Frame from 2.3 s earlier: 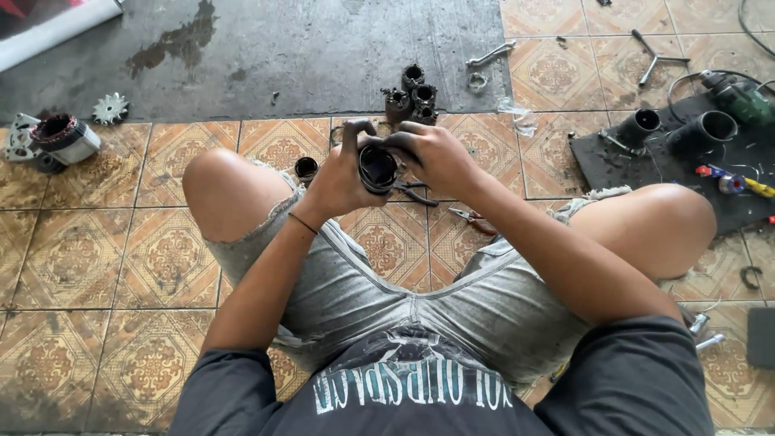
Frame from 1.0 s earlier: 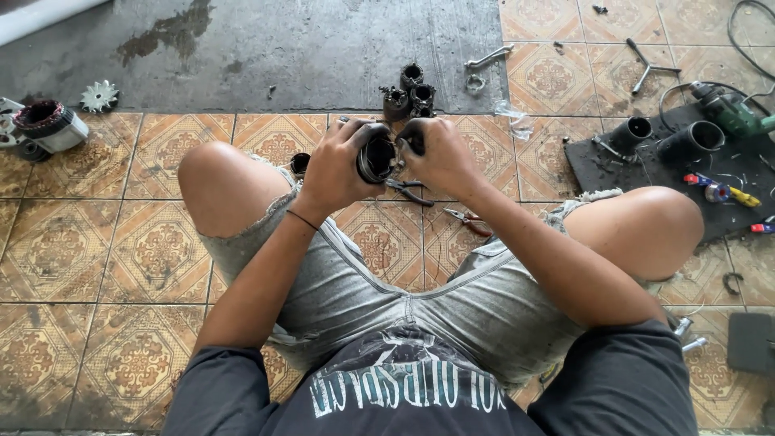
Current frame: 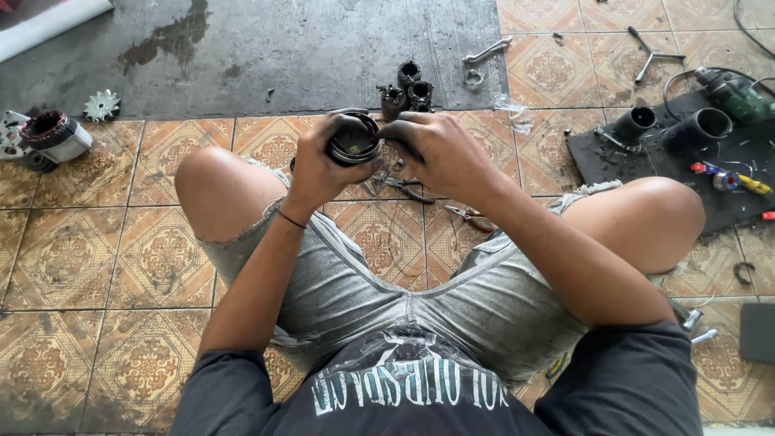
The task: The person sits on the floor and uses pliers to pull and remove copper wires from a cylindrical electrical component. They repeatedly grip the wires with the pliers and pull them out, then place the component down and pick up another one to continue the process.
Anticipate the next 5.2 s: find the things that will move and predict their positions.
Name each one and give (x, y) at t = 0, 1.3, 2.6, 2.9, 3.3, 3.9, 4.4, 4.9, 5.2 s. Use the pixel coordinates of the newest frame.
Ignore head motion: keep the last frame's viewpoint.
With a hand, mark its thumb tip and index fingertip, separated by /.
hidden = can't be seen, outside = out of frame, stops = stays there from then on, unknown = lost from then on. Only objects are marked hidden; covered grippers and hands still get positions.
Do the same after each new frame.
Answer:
black cylindrical motor housing: (351, 138) (339, 135) (329, 120) (330, 123) (354, 135) (376, 160) (373, 156) (368, 162) (364, 158)
bundle of copper wire: hidden (318, 76) (312, 80) (311, 85) (358, 85) (443, 86) (385, 136) (379, 154) (382, 133)
left hand: (385, 164)/(364, 128) (322, 112)/(325, 117) (294, 95)/(322, 96) (305, 100)/(314, 103) (390, 165)/(341, 105) (392, 194)/(367, 128) (394, 191)/(374, 123) (379, 195)/(367, 125) (387, 195)/(363, 119)
right hand: (394, 144)/(386, 142) (340, 171)/(344, 170) (353, 146)/(349, 145) (352, 152)/(349, 149) (375, 138)/(375, 117) (480, 40)/(462, 59) (383, 139)/(388, 104) (380, 156)/(379, 150) (398, 144)/(394, 145)

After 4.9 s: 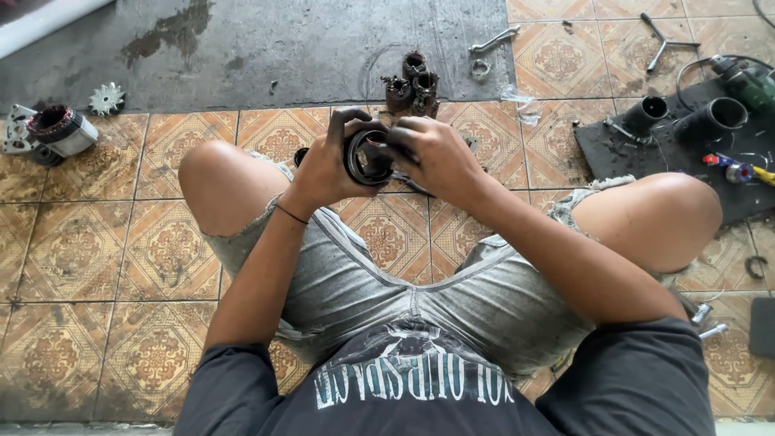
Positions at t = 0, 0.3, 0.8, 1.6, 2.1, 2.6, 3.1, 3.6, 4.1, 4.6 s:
black cylindrical motor housing: (369, 156) (365, 152) (355, 145) (347, 124) (345, 126) (312, 117) (363, 161) (373, 198) (399, 207) (386, 219)
bundle of copper wire: (380, 148) (384, 127) (362, 105) (329, 72) (332, 85) (278, 82) (391, 57) (516, 31) (536, 51) (503, 54)
left hand: (381, 189)/(368, 119) (388, 190)/(364, 112) (385, 175)/(372, 137) (326, 95)/(333, 106) (328, 96)/(322, 102) (281, 88)/(295, 91) (379, 159)/(357, 112) (391, 217)/(384, 155) (401, 229)/(399, 207) (407, 47)/(413, 17)
right hand: (381, 150)/(381, 144) (400, 138)/(396, 139) (388, 154)/(385, 149) (349, 159)/(351, 156) (349, 164)/(352, 157) (362, 158)/(361, 136) (398, 144)/(370, 119) (529, 25)/(533, 18) (553, 60)/(545, 69) (525, 75)/(523, 85)

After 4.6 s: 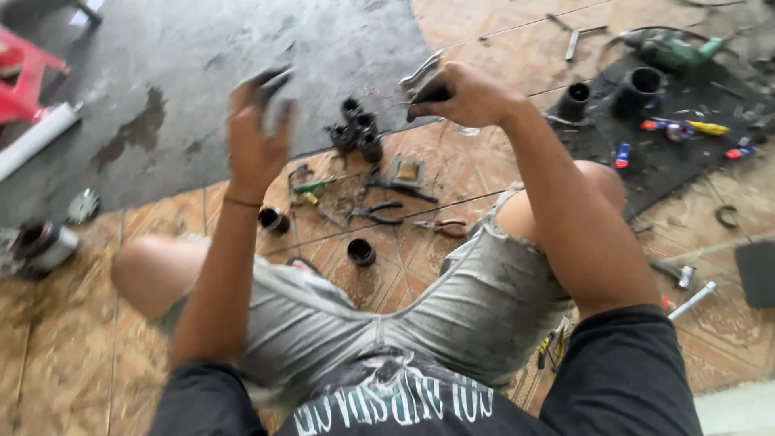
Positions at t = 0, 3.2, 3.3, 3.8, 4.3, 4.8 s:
bundle of copper wire: (390, 99) hidden hidden (313, 169) (322, 165) (332, 161)
left hand: (306, 112)/(304, 87) (312, 147)/(316, 154) (312, 145)/(316, 150) (302, 143)/(307, 154) (333, 152)/(342, 168) (334, 165)/(324, 187)
right hand: (413, 113)/(418, 120) (337, 148)/(335, 158) (335, 154)/(325, 159) (324, 178)/(308, 170) (347, 184)/(330, 184) (344, 156)/(343, 149)

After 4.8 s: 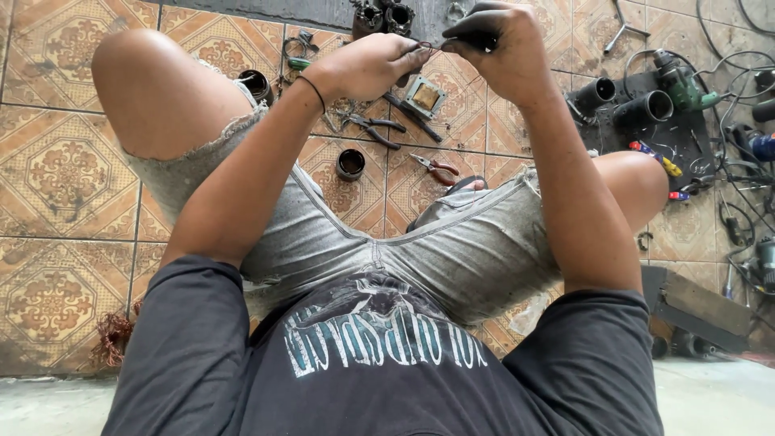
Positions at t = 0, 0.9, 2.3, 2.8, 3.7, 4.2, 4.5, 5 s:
bundle of copper wire: (427, 46) hidden (429, 37) (404, 18) (389, 20) (415, 67) (421, 65) (412, 6)
left hand: (429, 52)/(404, 74) (413, 8)/(425, 9) (428, 39)/(413, 68) outside/(415, 12) outside (417, 69)/(403, 92) (423, 67)/(405, 95) outside/(419, 26)
right hand: (443, 46)/(446, 36) (424, 58)/(413, 28) (437, 34)/(439, 35) (429, 33)/(425, 9) (427, 52)/(414, 49) (427, 78)/(418, 76) (431, 67)/(432, 65) (454, 13)/(448, 10)

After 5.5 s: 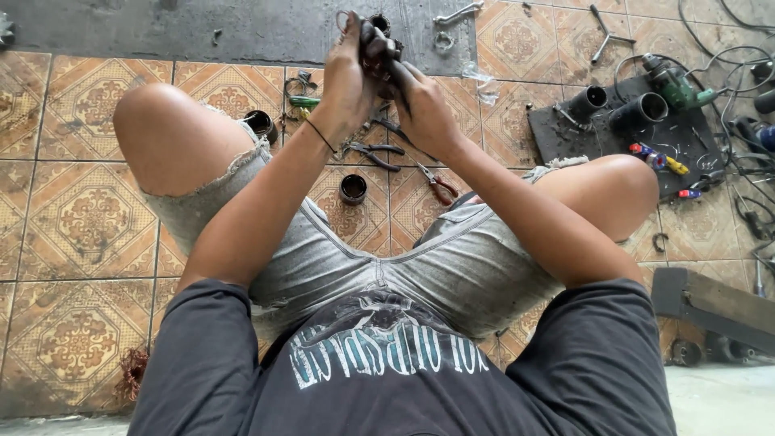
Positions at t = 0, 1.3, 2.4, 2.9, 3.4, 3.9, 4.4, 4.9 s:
bundle of copper wire: (361, 39) (361, 35) (371, 44) (370, 38) (376, 41) (409, 105) (419, 105) (392, 49)
left hand: (354, 19)/(377, 35) (373, 23)/(389, 31) (365, 19)/(385, 17) (352, 18)/(373, 16) (380, 39)/(388, 52) (408, 105)/(392, 128) (423, 112)/(392, 134) (397, 52)/(408, 77)
right hand: (399, 87)/(383, 68) (394, 78)/(390, 63) (399, 77)/(395, 56) (395, 74)/(393, 47) (420, 108)/(416, 116) (424, 102)/(422, 111) (436, 92)/(439, 97) (415, 55)/(408, 38)

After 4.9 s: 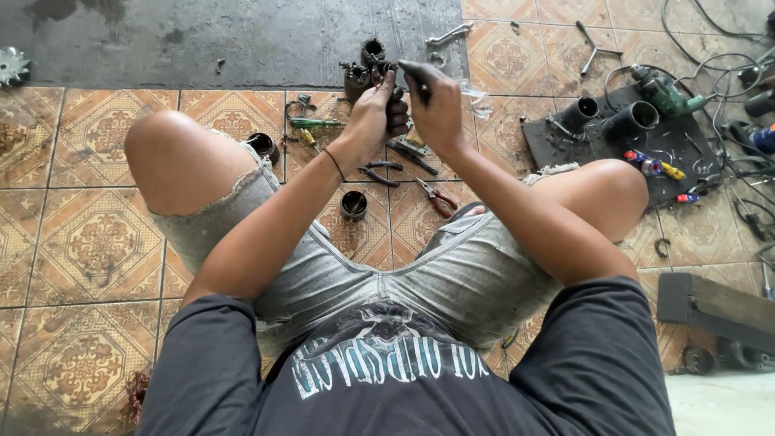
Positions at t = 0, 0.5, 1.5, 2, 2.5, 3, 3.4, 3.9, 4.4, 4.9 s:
bundle of copper wire: (385, 73) (375, 82) (388, 104) (393, 99) (364, 63) (347, 62) (330, 63) (400, 108) (398, 94) (380, 66)
left hand: (390, 75)/(401, 98) (373, 79)/(388, 83) (390, 108)/(374, 127) (395, 115)/(390, 132) (354, 51)/(374, 56) (352, 47)/(360, 59) (316, 16)/(337, 49) (401, 113)/(368, 136) (397, 87)/(384, 124) (360, 44)/(371, 85)
right hand: (407, 77)/(400, 62) (389, 120)/(375, 91) (405, 118)/(400, 118) (420, 93)/(417, 92) (411, 80)/(403, 51) (386, 115)/(370, 94) (388, 109)/(377, 94) (405, 117)/(402, 115) (408, 95)/(413, 91) (416, 80)/(407, 82)

